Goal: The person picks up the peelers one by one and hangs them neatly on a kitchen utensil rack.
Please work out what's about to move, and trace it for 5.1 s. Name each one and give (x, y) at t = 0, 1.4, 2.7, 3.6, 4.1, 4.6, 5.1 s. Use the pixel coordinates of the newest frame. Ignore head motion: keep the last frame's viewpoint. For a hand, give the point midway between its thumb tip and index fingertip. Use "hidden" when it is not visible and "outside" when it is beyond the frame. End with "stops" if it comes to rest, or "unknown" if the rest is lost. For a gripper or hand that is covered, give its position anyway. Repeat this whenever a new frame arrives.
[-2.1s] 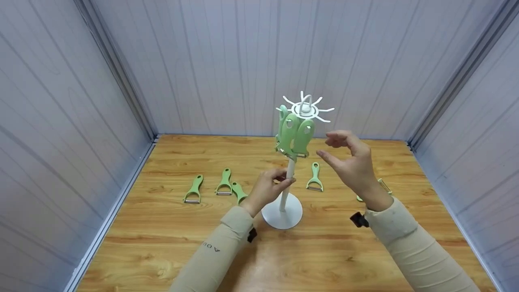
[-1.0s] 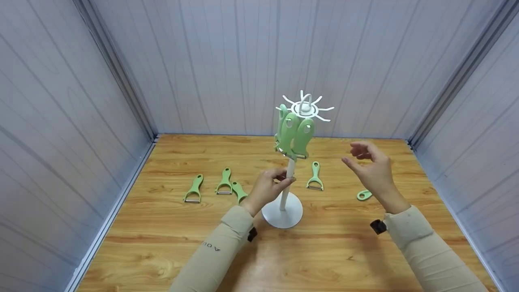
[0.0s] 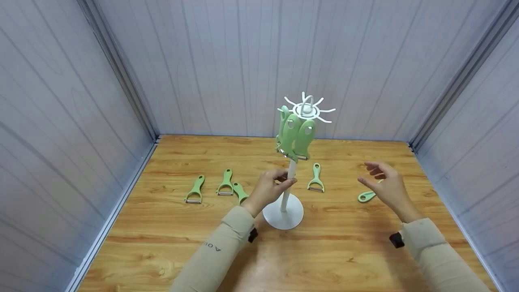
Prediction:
green peeler: (369, 195) (373, 194) (364, 199) (361, 187) (360, 179) (357, 174) (352, 169)
right hand: (358, 170) (366, 191) (361, 200) (358, 186) (357, 181) (351, 175) (346, 170)

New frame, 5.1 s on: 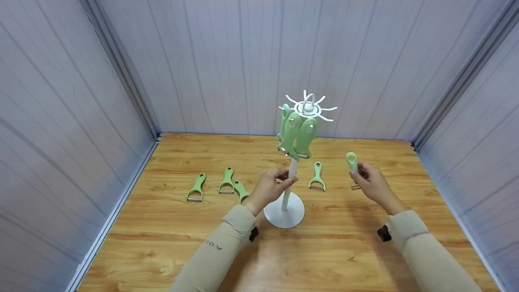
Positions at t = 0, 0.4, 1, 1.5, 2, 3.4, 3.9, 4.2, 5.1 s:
green peeler: (354, 168) (350, 164) (346, 159) (343, 156) (340, 150) (322, 136) stops
right hand: (347, 169) (344, 165) (339, 161) (336, 157) (332, 152) (316, 139) (322, 141) (327, 146) (322, 165)

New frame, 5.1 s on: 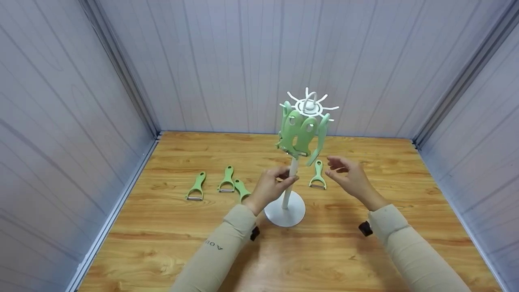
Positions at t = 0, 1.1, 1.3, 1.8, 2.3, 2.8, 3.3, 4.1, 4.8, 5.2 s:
green peeler: (318, 175) (318, 175) (318, 174) (318, 173) (319, 176) (323, 184) (328, 190) (326, 179) (326, 171) (328, 164)
right hand: (323, 164) (313, 176) (311, 176) (308, 177) (311, 184) (320, 186) (325, 191) (324, 179) (323, 171) (325, 165)

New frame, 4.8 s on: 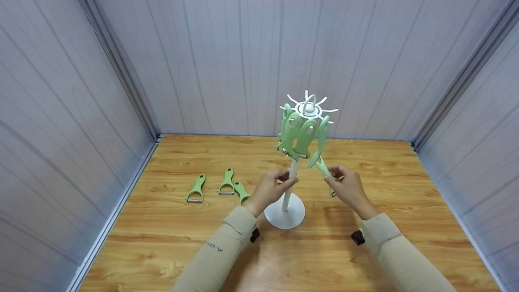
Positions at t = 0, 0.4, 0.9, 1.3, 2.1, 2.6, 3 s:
green peeler: (326, 173) (328, 166) (331, 156) (335, 149) (343, 133) (339, 128) (332, 127)
right hand: (323, 173) (325, 167) (330, 157) (333, 150) (341, 135) (335, 130) (327, 127)

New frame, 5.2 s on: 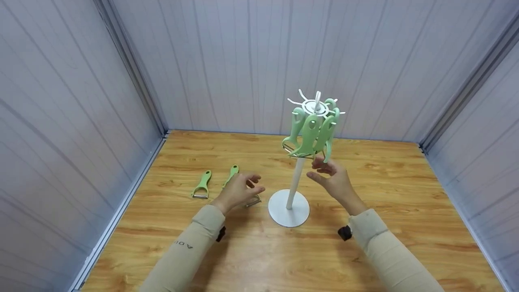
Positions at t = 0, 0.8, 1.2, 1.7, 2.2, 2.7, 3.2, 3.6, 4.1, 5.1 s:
green peeler: (252, 195) (252, 195) (250, 193) (248, 191) (248, 189) (247, 188) (248, 183) (251, 174) (257, 160) (261, 134)
left hand: (260, 182) (246, 190) (248, 190) (240, 190) (248, 188) (245, 191) (248, 182) (251, 174) (256, 160) (260, 135)
right hand: (308, 167) (288, 178) stops

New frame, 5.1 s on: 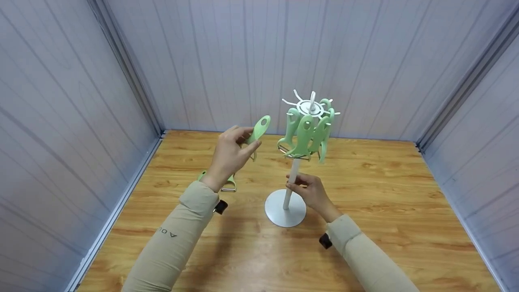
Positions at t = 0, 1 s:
green peeler: (256, 135) (264, 112)
left hand: (256, 136) (264, 114)

